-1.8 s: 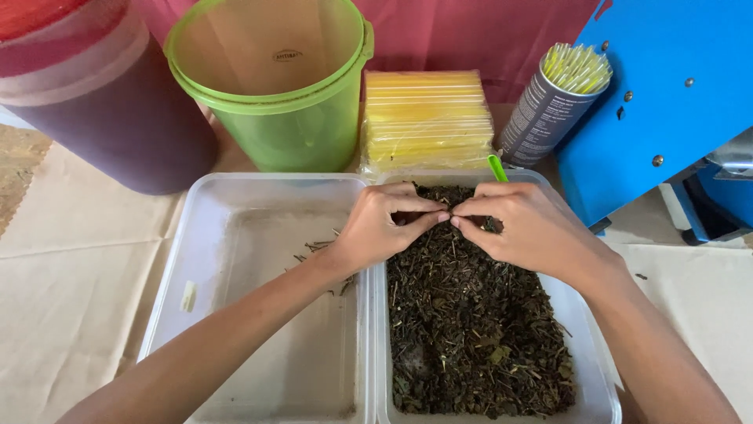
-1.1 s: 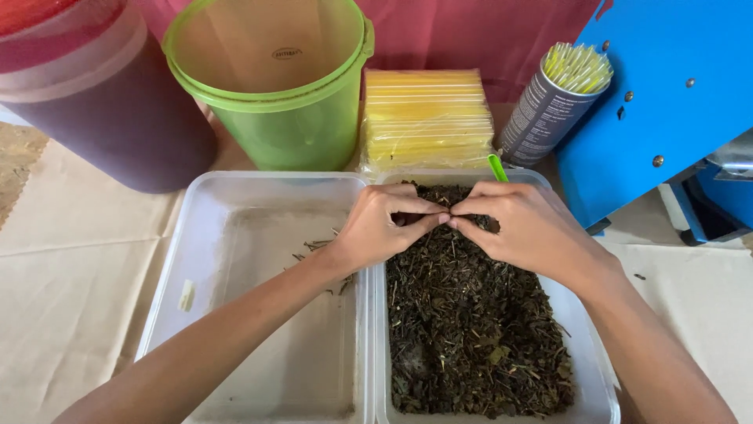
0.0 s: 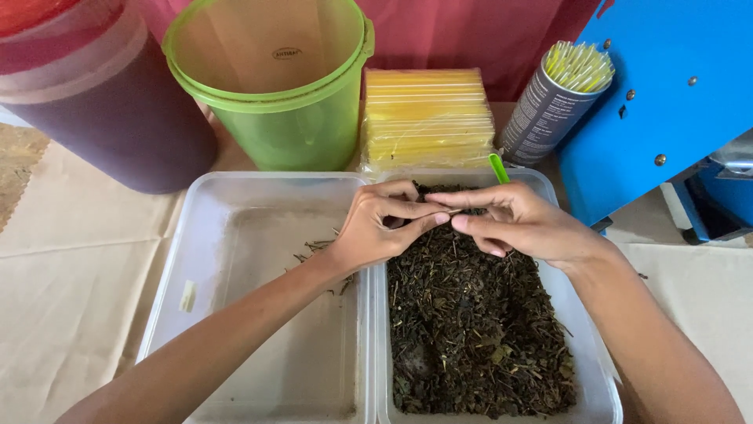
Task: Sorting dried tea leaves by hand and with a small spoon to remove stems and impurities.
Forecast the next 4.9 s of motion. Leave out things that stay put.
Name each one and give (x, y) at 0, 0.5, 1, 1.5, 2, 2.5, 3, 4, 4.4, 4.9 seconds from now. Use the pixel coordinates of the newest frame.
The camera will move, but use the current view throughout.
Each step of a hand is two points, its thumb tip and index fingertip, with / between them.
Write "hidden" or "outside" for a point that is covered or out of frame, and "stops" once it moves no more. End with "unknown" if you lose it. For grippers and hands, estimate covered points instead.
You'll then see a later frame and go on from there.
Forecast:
small green plastic spoon: (499, 170) (499, 170) (499, 170) (499, 170) (499, 170) (499, 170) (499, 170) (515, 209) (517, 194) (509, 212)
right hand: (461, 227)/(436, 200) (453, 221)/(446, 202) (458, 218)/(451, 201) (452, 214)/(443, 200) (461, 213)/(450, 199) (457, 218)/(444, 201) (452, 215)/(443, 207) (500, 178)/(505, 167) (507, 159)/(495, 153) (499, 186)/(483, 184)

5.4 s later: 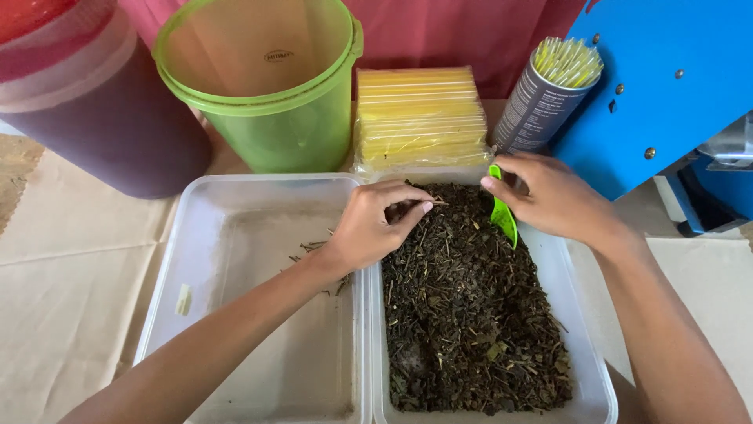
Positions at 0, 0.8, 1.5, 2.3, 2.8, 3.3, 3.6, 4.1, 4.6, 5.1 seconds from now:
small green plastic spoon: (501, 210) (485, 214) (486, 179) (485, 177) (510, 205) (517, 276) (490, 276) (485, 223) (509, 194) (509, 222)
right hand: (492, 183)/(484, 171) (478, 202)/(476, 224) (492, 163)/(492, 172) (498, 158)/(500, 160) (503, 174)/(514, 174) (489, 253)/(485, 235) (464, 250)/(459, 230) (482, 173)/(486, 194) (513, 160)/(526, 165) (495, 185)/(504, 156)

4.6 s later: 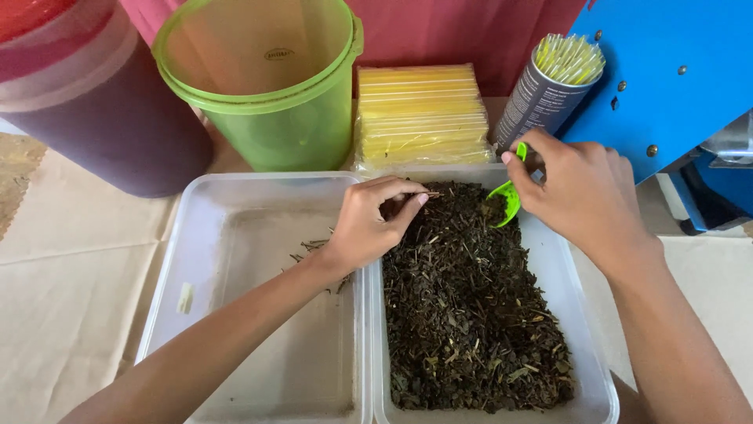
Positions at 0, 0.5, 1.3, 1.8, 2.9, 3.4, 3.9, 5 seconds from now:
small green plastic spoon: (509, 192) (510, 219) (517, 239) stops
small bunch of tea stems: (432, 194) (432, 194) (434, 199) (435, 201) (438, 194) (413, 205) (335, 236) hidden
left hand: (424, 198)/(428, 189) (424, 197)/(430, 189) (425, 201)/(437, 197) (426, 201)/(439, 198) (435, 197)/(438, 190) (411, 203)/(418, 198) (329, 240)/(334, 237) (443, 227)/(427, 227)
right hand: (513, 158)/(527, 162) (495, 182)/(504, 153) (448, 198)/(445, 213) (448, 203)/(447, 218) (449, 202)/(435, 195) (421, 212)/(411, 213) (338, 245)/(339, 240) (432, 199)/(462, 189)

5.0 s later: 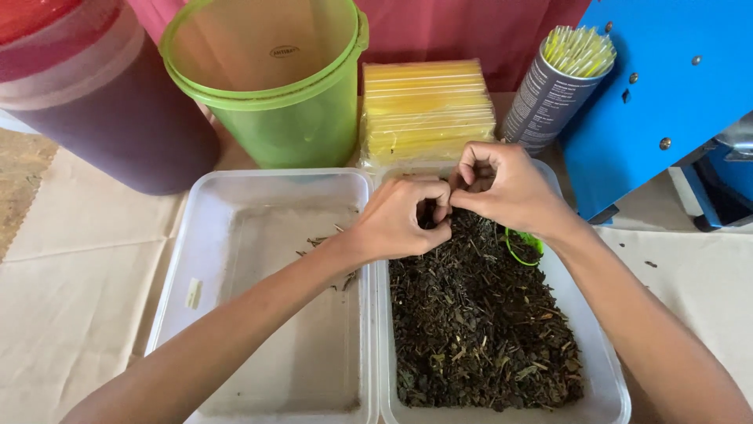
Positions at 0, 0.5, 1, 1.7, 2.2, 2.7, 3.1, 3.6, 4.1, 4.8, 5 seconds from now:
left hand: (450, 224)/(435, 224) (444, 221)/(434, 224) (455, 225)/(463, 219) (457, 224)/(464, 220) (451, 200)/(462, 194) (443, 210)/(458, 200) (456, 236)/(454, 228) (453, 230)/(450, 228) (441, 202)/(457, 176) (442, 204)/(453, 190) (441, 205)/(451, 193)
right hand: (439, 195)/(470, 185) (442, 204)/(477, 198) (455, 204)/(487, 196) (459, 204)/(492, 198) (453, 186)/(453, 179) (497, 214)/(504, 218) (495, 220)/(499, 219) (499, 211)/(487, 201) (483, 212)/(474, 204) (463, 209)/(450, 192) (468, 209)/(454, 192)

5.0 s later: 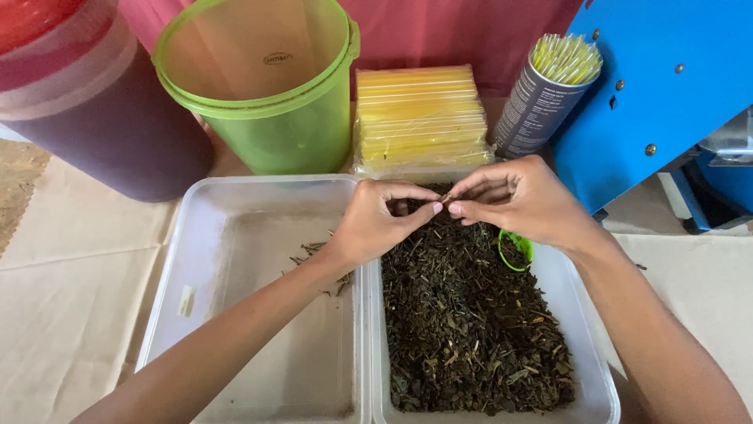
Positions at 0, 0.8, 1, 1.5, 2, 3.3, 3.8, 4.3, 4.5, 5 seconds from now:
small green plastic spoon: (514, 243) (514, 243) (514, 243) (514, 243) (514, 243) (514, 243) (514, 243) (508, 213) (506, 225) (506, 197)
right hand: (458, 215)/(445, 198) (455, 201)/(441, 181) (448, 204)/(436, 190) (465, 195)/(450, 184) (458, 200)/(444, 182) (461, 212)/(450, 191) (522, 219)/(506, 185) (518, 207)/(520, 188) (512, 226)/(508, 218) (504, 184)/(509, 169)

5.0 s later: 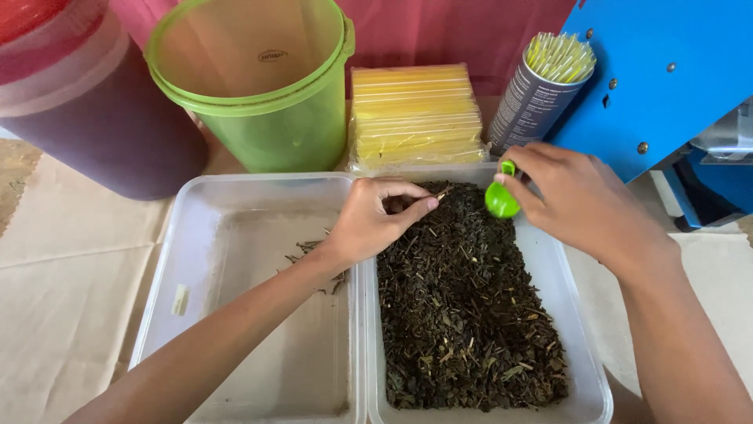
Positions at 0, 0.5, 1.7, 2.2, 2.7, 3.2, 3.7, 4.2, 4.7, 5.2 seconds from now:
small green plastic spoon: (502, 193) (502, 203) (481, 179) (467, 194) (470, 286) (451, 370) (447, 287) (466, 249) (479, 211) (517, 180)
pale tea stem with leaf tip: (442, 194) (443, 195) (427, 172) (428, 174) (430, 176) stops
left hand: (436, 201)/(437, 200) (436, 203)/(439, 200) (424, 183)/(425, 178) (424, 185)/(428, 182) (426, 187)/(428, 183) (427, 188)/(430, 185) (426, 184)/(433, 181) (428, 190)/(430, 187) stops
right hand: (500, 182)/(505, 168) (499, 196)/(502, 190) (481, 176)/(479, 161) (483, 189)/(473, 174) (465, 270)/(447, 251) (460, 382)/(443, 375) (451, 297)/(442, 299) (467, 257)/(459, 252) (488, 211)/(479, 203) (516, 166)/(517, 140)

